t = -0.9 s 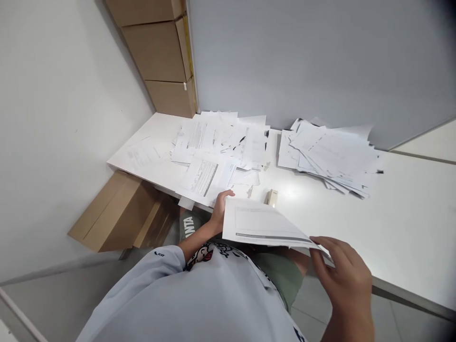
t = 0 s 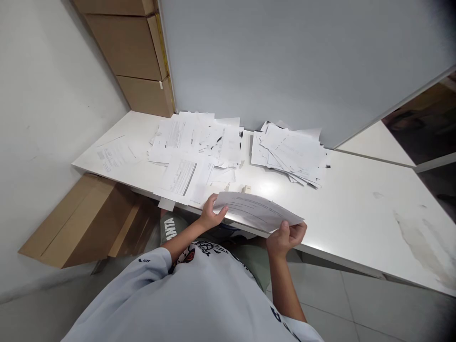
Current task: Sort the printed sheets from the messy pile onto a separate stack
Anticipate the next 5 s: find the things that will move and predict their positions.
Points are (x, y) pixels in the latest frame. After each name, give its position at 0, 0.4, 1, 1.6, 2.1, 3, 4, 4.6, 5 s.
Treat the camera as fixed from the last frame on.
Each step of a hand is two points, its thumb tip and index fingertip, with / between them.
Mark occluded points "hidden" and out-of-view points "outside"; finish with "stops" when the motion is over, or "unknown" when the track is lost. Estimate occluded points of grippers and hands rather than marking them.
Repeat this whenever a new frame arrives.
printed question sheets: (258, 211) (257, 213) (259, 244) (267, 242) (267, 241) (269, 235) (301, 152) (287, 155) (287, 155)
form sheets with a dark stripe: (184, 178) (184, 178) (184, 178) (184, 178) (184, 178) (184, 178) (184, 178) (183, 187) (181, 188)
left hand: (225, 208)/(221, 198) (223, 207)/(222, 201) (229, 213)/(234, 212) (257, 194)/(261, 195) (260, 196)/(264, 195) (258, 191)/(268, 195) (189, 195)/(191, 192) (163, 200)/(166, 206) (157, 204)/(158, 202)
right hand: (284, 221)/(290, 219) (281, 226)/(283, 225) (286, 248)/(290, 236) (296, 249)/(299, 235) (298, 248)/(297, 236) (297, 243)/(296, 233) (320, 161)/(328, 155) (220, 170)/(221, 160) (215, 173)/(217, 174)

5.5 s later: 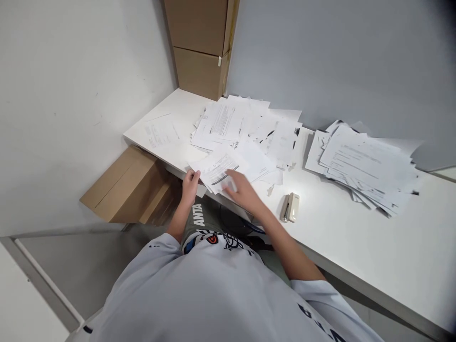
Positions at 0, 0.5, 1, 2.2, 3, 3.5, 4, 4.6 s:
form sheets with a dark stripe: (222, 167) (221, 169) (220, 171) (228, 180) (234, 202) (280, 192) (303, 218) (331, 252)
right hand: (225, 185)/(226, 173) (215, 194)/(211, 187) (225, 187)/(218, 184) (225, 204)/(221, 192) (245, 219)/(243, 217) (281, 212)/(289, 198) (284, 221)/(274, 215) (349, 268)/(345, 266)

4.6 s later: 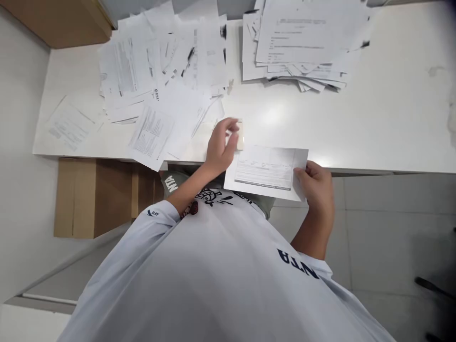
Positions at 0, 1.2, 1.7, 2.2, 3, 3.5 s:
form sheets with a dark stripe: (266, 172) hidden (156, 16) stops
sheets with small printed tables: (162, 127) (162, 127) (161, 140) (162, 149) (149, 121) (166, 151)
left hand: (237, 135)/(236, 125) (247, 161)/(247, 139) (144, 170)/(138, 172) (151, 177)/(152, 173) (131, 158)/(124, 157) (135, 160)/(132, 158)

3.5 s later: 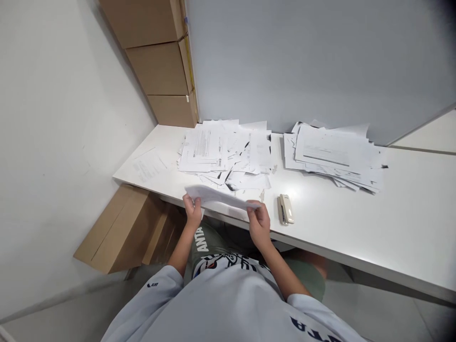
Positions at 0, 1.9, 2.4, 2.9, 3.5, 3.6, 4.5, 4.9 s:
sheets with small printed tables: (222, 198) (334, 146) (333, 152) stops
sheets with fine printed text: (204, 145) (204, 145) (204, 145) (211, 145) (225, 150) (226, 151) (254, 167) (254, 167)
left hand: (200, 197)/(193, 196) (303, 217)/(307, 204) (257, 179)/(261, 176) (215, 159)/(214, 157) (238, 172)/(242, 175) (238, 172)/(243, 173) (228, 162)/(218, 152) (227, 163)/(215, 155)
right hand: (250, 207)/(247, 206) (365, 154)/(366, 153) (369, 213)/(376, 206) (352, 220)/(351, 216) (352, 220)/(351, 219) (352, 220)/(351, 219) (355, 219)/(352, 214) (260, 189)/(256, 183)

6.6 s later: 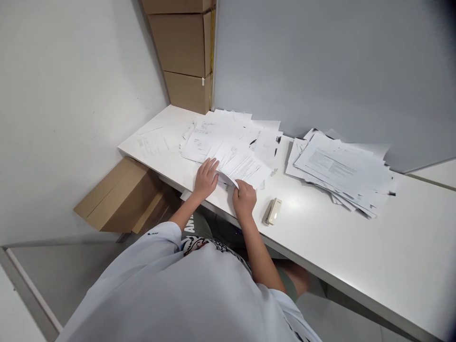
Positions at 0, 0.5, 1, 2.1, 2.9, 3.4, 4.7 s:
sheets with fine printed text: (240, 166) (218, 180) (221, 170) (224, 177) (276, 248) (287, 255) (345, 163)
mostly blank sheet with faint markings: (202, 140) (202, 140) (202, 140) (202, 140) (202, 140) (202, 140) (198, 150)
left hand: (218, 174)/(220, 162) (206, 186)/(206, 174) (201, 170)/(208, 167) (194, 172)/(195, 173) (259, 196)/(265, 193) (278, 206)/(290, 205) (207, 157)/(198, 147)
right hand: (238, 189)/(233, 181) (218, 205)/(210, 193) (230, 194)/(232, 180) (239, 194)/(239, 192) (303, 272)/(300, 262) (317, 277)/(313, 267) unknown

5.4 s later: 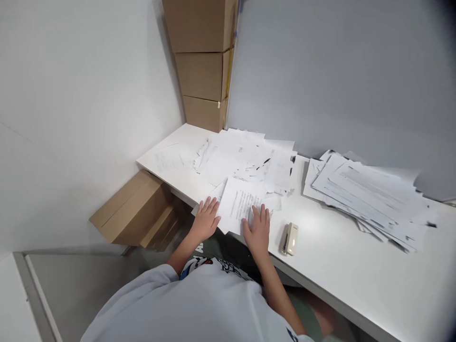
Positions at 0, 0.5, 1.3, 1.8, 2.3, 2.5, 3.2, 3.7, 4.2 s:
sheets with bold text lines: (241, 205) (251, 209) (256, 226) (271, 230) (288, 233) (337, 251) (390, 278) (405, 293) (405, 289)
mostly blank sheet with faint markings: (212, 209) (218, 222) (227, 216) (217, 202) (229, 199) stops
left hand: (219, 215)/(221, 202) (228, 217)/(229, 207) (240, 220)/(237, 201) (220, 198)/(218, 185) (284, 245)/(283, 230) (325, 263)/(323, 254) (346, 281)/(351, 274) (343, 278)/(350, 276) (340, 272)/(348, 269)
right hand: (244, 218)/(251, 205) (263, 224)/(268, 214) (259, 250)/(257, 246) (279, 253)/(279, 244) (294, 257)/(302, 245) (345, 284)/(355, 270) (431, 302)/(451, 287) (432, 310)/(434, 290) (427, 303)/(441, 302)

